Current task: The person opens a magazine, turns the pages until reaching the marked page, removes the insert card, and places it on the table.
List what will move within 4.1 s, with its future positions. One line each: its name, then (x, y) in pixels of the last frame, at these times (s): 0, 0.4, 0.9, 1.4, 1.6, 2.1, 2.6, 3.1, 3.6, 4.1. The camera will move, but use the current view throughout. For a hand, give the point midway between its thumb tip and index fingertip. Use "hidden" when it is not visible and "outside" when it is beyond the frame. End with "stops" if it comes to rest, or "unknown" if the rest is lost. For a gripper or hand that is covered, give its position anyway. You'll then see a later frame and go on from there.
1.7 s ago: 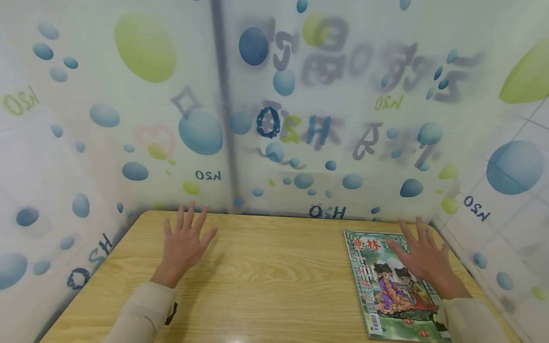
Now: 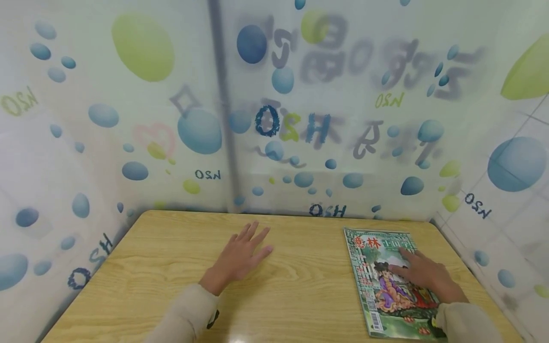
green illustrated magazine: (395, 282) (391, 282) (378, 280) (363, 279) (354, 279) (339, 278) (329, 278) (318, 277) (308, 276) (302, 275)
left hand: (265, 239) (282, 246) unknown
right hand: (391, 258) (387, 258) (378, 257) (362, 257) (354, 257) (340, 256) (329, 256) (321, 256) (317, 263) (316, 271)

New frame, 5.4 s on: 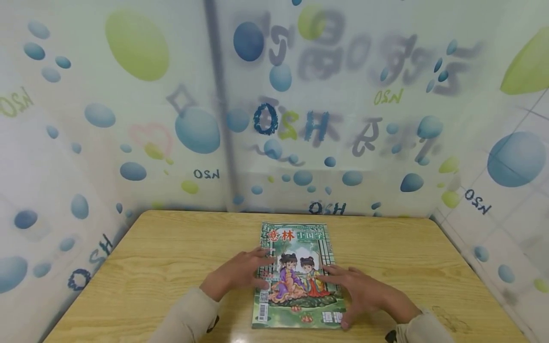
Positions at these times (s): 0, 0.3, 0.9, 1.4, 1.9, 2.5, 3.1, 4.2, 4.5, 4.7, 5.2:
green illustrated magazine: (298, 272) (298, 273) (299, 272) (299, 273) (299, 273) (299, 273) (299, 274) (281, 270) (276, 270) stops
left hand: (267, 274) (281, 284) (297, 296) (297, 301) (296, 298) (295, 285) (287, 283) (263, 289) (258, 290) (255, 289) (253, 291)

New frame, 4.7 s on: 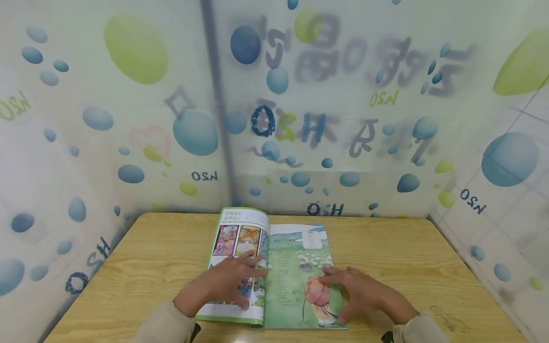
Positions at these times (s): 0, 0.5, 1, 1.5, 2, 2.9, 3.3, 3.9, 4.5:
left hand: (254, 291) (252, 292) (256, 283) (258, 282) (264, 282) (269, 290) (268, 287) (279, 282) (276, 291)

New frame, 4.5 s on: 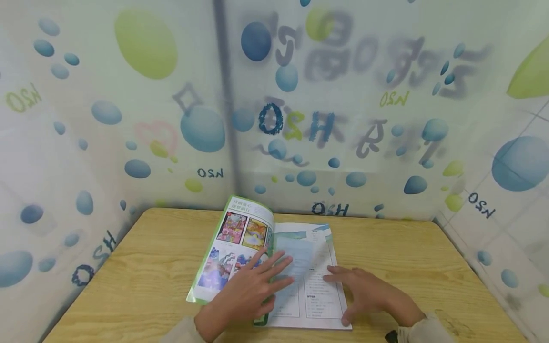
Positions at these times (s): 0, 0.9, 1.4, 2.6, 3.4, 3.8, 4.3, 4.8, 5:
left hand: (281, 290) (276, 301) (270, 296) (264, 282) (266, 283) (273, 291) (273, 292) (277, 285) (281, 285)
right hand: (325, 299) (326, 301) (325, 301) (325, 300) (322, 293) (321, 287) (320, 279) (324, 265) (328, 259)

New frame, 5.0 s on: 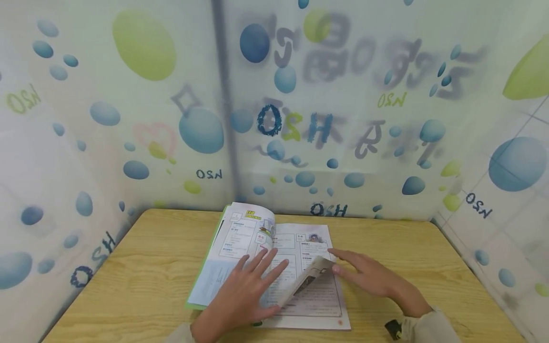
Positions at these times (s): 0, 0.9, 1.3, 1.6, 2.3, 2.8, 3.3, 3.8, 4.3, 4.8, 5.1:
left hand: (280, 285) (276, 292) (276, 296) (271, 299) (269, 297) (266, 292) (263, 291) (263, 290) (269, 298) (269, 298) (285, 293)
right hand: (327, 259) (323, 300) (323, 301) (322, 301) (323, 301) (323, 301) (322, 300) (322, 298) (318, 291) (314, 277) (313, 265)

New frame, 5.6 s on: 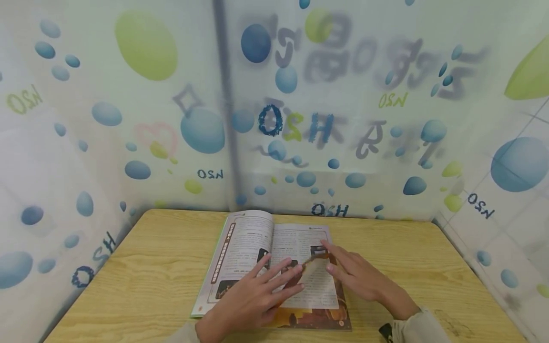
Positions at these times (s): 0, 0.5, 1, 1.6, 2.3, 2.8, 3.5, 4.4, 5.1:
left hand: (287, 297) (279, 296) (274, 299) (271, 302) (267, 291) (265, 284) (265, 284) (271, 288) (278, 293)
right hand: (321, 253) (323, 262) (323, 298) (323, 299) (323, 299) (323, 300) (323, 298) (319, 285) (316, 271)

